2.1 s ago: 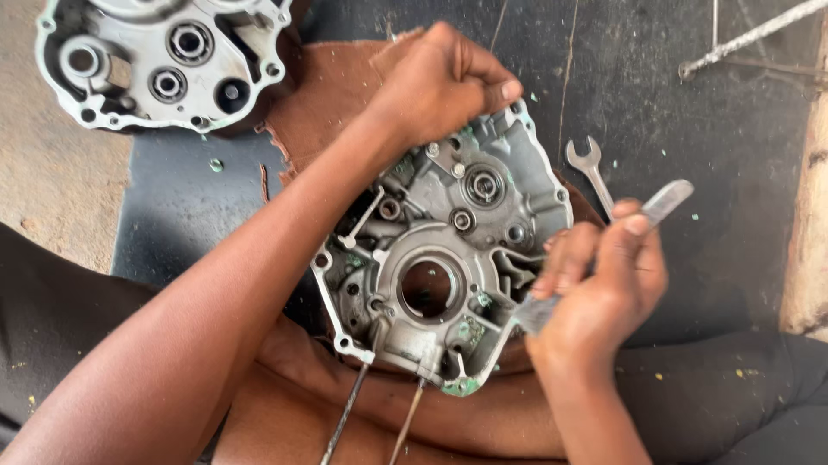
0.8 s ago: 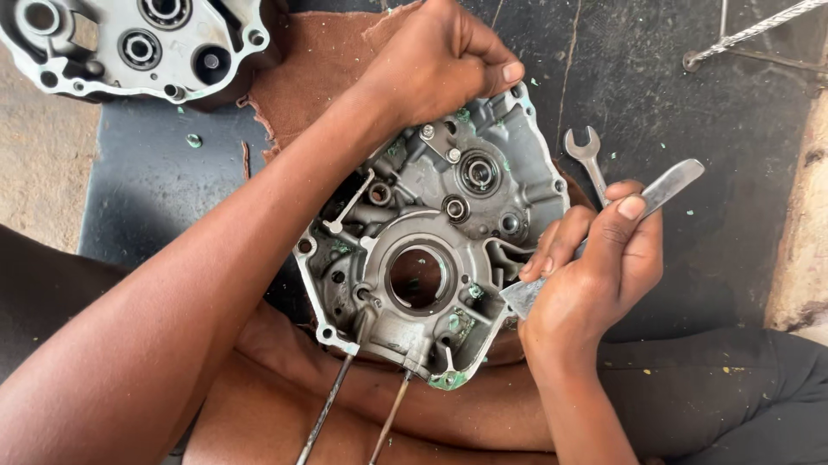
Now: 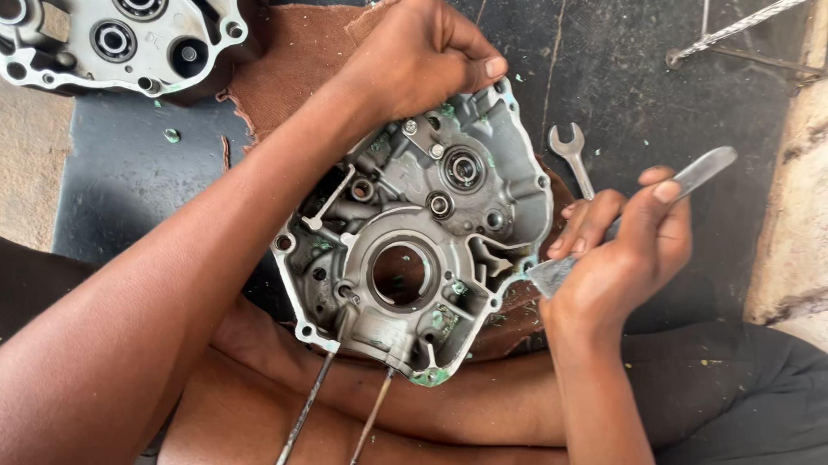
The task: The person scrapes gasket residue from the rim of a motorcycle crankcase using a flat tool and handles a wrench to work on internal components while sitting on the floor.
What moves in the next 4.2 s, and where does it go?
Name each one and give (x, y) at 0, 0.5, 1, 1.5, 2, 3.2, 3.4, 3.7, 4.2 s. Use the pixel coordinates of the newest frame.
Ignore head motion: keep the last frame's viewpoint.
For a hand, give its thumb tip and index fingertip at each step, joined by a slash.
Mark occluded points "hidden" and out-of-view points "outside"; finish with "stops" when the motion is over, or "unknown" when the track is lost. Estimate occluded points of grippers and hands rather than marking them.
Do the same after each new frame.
flat metal scraper: (633, 217) (625, 218) (622, 211) (623, 211) (670, 209) (632, 216) (637, 221) (644, 224) (656, 224)
left hand: (503, 69)/(500, 67) (503, 62)/(498, 66) (503, 53)/(497, 62) (503, 47)/(496, 53) (505, 61)/(502, 57) (508, 58)/(503, 51) (509, 54)/(502, 57) (501, 60)/(494, 51) (498, 58)/(495, 47)
right hand: (679, 180)/(629, 179) (670, 189)/(614, 187) (664, 179)/(615, 173) (675, 181)/(620, 171) (719, 165)/(684, 154) (683, 179)/(637, 170) (683, 191)/(633, 184) (701, 191)/(649, 187) (715, 185)/(658, 178)

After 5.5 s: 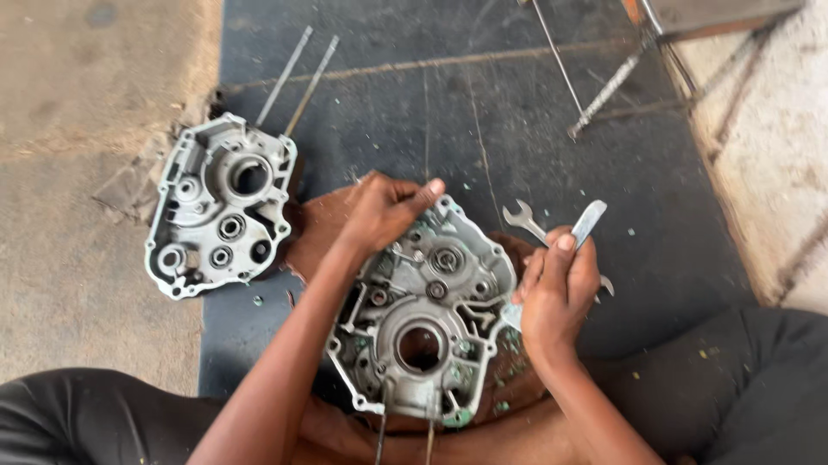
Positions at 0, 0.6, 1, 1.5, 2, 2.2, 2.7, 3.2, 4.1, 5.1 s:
flat metal scraper: (556, 262) (559, 257) (569, 253) (560, 258) (524, 298) (526, 282) (524, 299) (524, 346) (528, 347) (525, 367)
left hand: (441, 187)/(424, 219) (448, 204)/(432, 204) (446, 201)/(432, 206) (442, 184)/(424, 195) (438, 183)/(431, 192) (437, 187)/(431, 198) (438, 183)/(428, 187) (436, 178)/(431, 183) stops
right hand: (568, 232)/(541, 242) (573, 217)/(547, 226) (585, 215)/(560, 221) (581, 222)/(554, 228) (543, 251)/(511, 269) (543, 247)/(512, 265) (541, 266)/(509, 285) (534, 319)/(522, 327) (533, 332)/(518, 326) (519, 346)/(504, 338)

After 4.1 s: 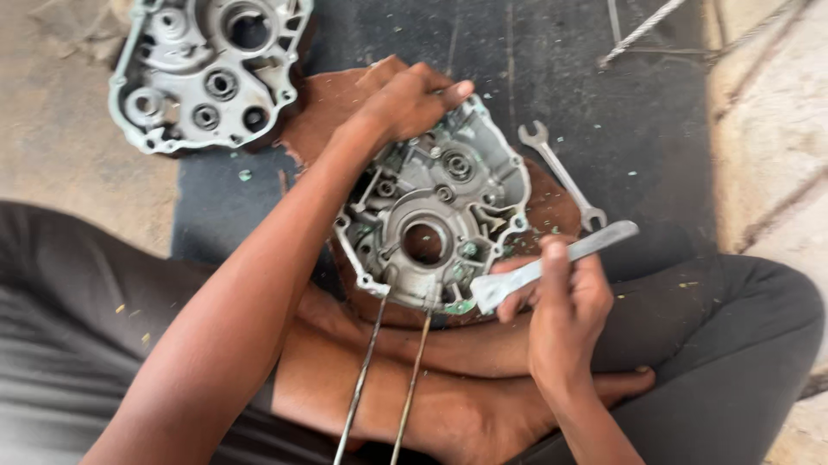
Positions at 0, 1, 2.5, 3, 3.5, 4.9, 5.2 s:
flat metal scraper: (554, 264) (551, 280) (557, 263) (553, 267) (553, 268) (551, 264) (555, 285)
right hand: (564, 248)/(545, 245) (553, 257)/(531, 253) (547, 249)/(531, 249) (541, 246)/(527, 246) (538, 253)/(525, 253) stops

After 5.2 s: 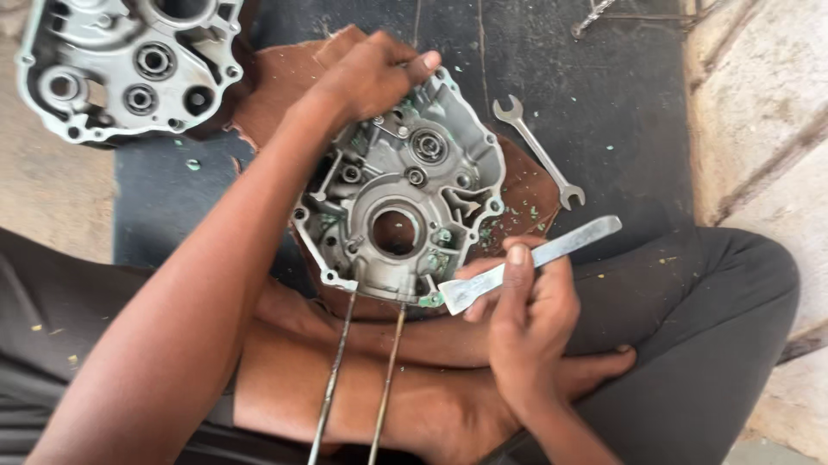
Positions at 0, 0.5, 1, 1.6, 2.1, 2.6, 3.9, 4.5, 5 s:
flat metal scraper: (530, 261) (527, 241) (504, 248) (522, 251) (527, 243) (523, 242) (514, 243) stops
open-ended steel wrench: (538, 152) (538, 152) (538, 152) (538, 152) (533, 161) (605, 283) (539, 277) (582, 274) (546, 274)
left hand: (436, 52)/(419, 62) (431, 51)/(414, 70) (493, 88)/(500, 37) (581, 230)/(543, 247) (581, 223)/(542, 249) (567, 201)/(535, 240) (548, 211)/(528, 247) (533, 220)/(530, 237) (536, 216)/(522, 245)
right hand: (513, 235)/(501, 232) (515, 235)/(506, 228) (504, 245)/(488, 251) (570, 169)/(584, 150) (545, 171)/(561, 157) (700, 223)/(633, 245) (672, 226)/(609, 241) (652, 220)/(606, 228) (655, 228)/(608, 237)

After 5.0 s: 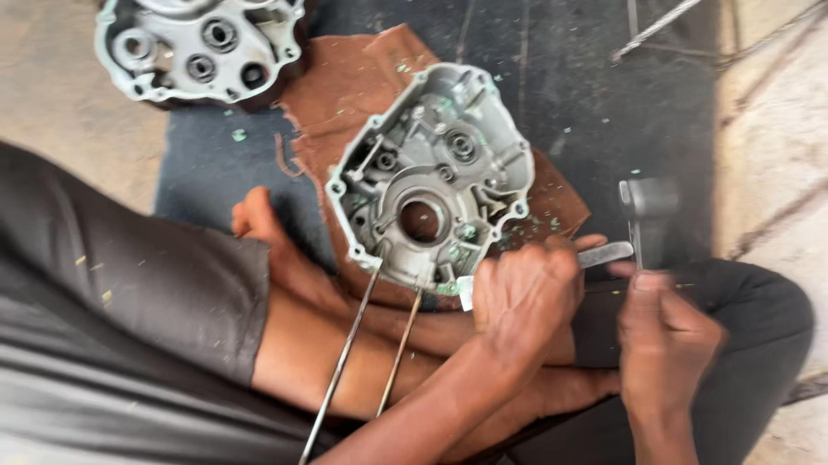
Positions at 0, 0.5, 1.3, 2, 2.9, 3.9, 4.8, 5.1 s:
flat metal scraper: (546, 271) (545, 272) (536, 273) (543, 276) (559, 284) (551, 279) stops
open-ended steel wrench: (642, 267) (639, 275) (658, 269) (685, 269) (658, 276) (682, 270) (684, 283) (660, 278)
left hand: (575, 247)/(557, 273) (563, 252)/(554, 270) (565, 249)/(550, 274) (571, 263)/(573, 268) (595, 272)/(566, 289) (569, 264)/(552, 282) (577, 265)/(563, 282) (586, 257)/(560, 287)
right hand: (689, 271)/(642, 275) (635, 279)/(608, 274) (679, 270)/(638, 266) (676, 274)/(638, 269) (675, 271)/(631, 298) (673, 269)/(632, 266) (685, 289)/(638, 291) (697, 285)/(643, 280)

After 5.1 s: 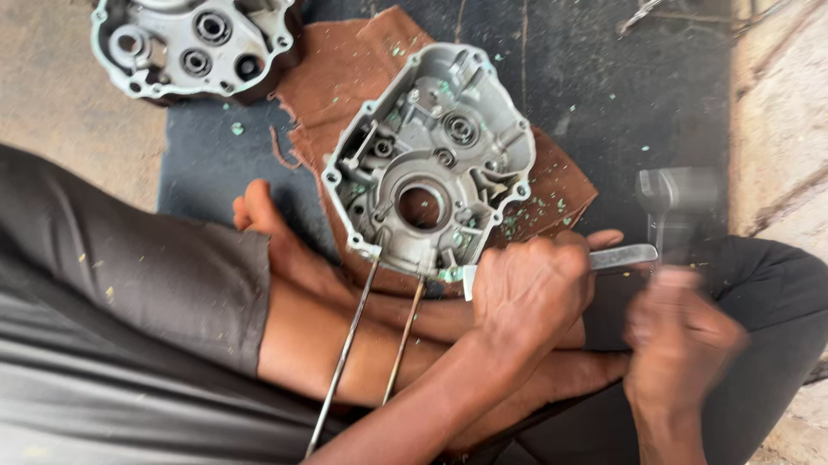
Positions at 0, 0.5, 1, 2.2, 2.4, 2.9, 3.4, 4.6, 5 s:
flat metal scraper: (560, 267) (558, 260) (552, 263) (566, 272) (567, 271) (552, 263) (568, 268) (563, 250) (555, 246)
open-ended steel wrench: (668, 265) (653, 258) (649, 259) (685, 259) (694, 257) (682, 262) (685, 259) (685, 261) (676, 260)
left hand: (595, 243)/(567, 274) (576, 246)/(569, 263) (572, 247)/(563, 262) (586, 262)/(582, 264) (597, 255)/(572, 273) (579, 236)/(556, 263) (593, 255)/(574, 264) (598, 227)/(570, 249) (578, 217)/(558, 249)
right hand: (713, 270)/(656, 265) (660, 264)/(623, 280) (656, 267)/(623, 263) (698, 253)/(652, 260) (710, 254)/(660, 253) (694, 259)/(649, 258) (695, 263)/(650, 270) (697, 258)/(651, 261) (703, 258)/(645, 257)

